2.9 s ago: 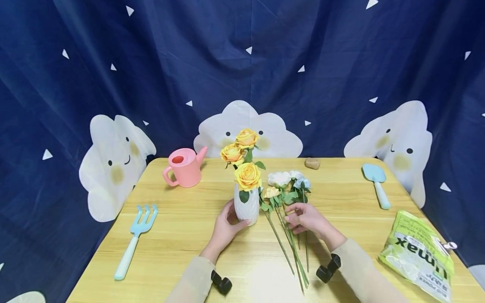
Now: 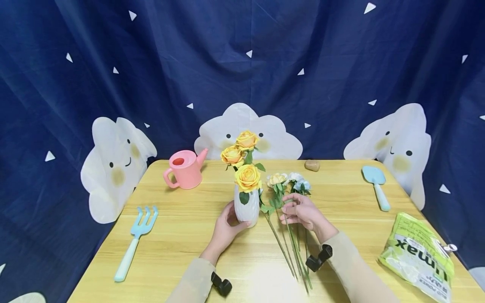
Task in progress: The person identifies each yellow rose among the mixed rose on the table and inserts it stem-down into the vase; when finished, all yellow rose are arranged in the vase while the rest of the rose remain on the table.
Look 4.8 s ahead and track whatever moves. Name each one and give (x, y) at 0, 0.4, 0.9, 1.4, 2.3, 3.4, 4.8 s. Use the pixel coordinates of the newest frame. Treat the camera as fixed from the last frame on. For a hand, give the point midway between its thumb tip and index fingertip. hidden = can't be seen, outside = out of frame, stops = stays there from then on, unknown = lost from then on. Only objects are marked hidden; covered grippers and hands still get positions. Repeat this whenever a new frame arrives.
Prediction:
yellow rose: (283, 206) (286, 196) (289, 183) (290, 166) (316, 129) (278, 142) hidden
right hand: (282, 205) (284, 197) (288, 183) (290, 168) (314, 132) (275, 148) unknown

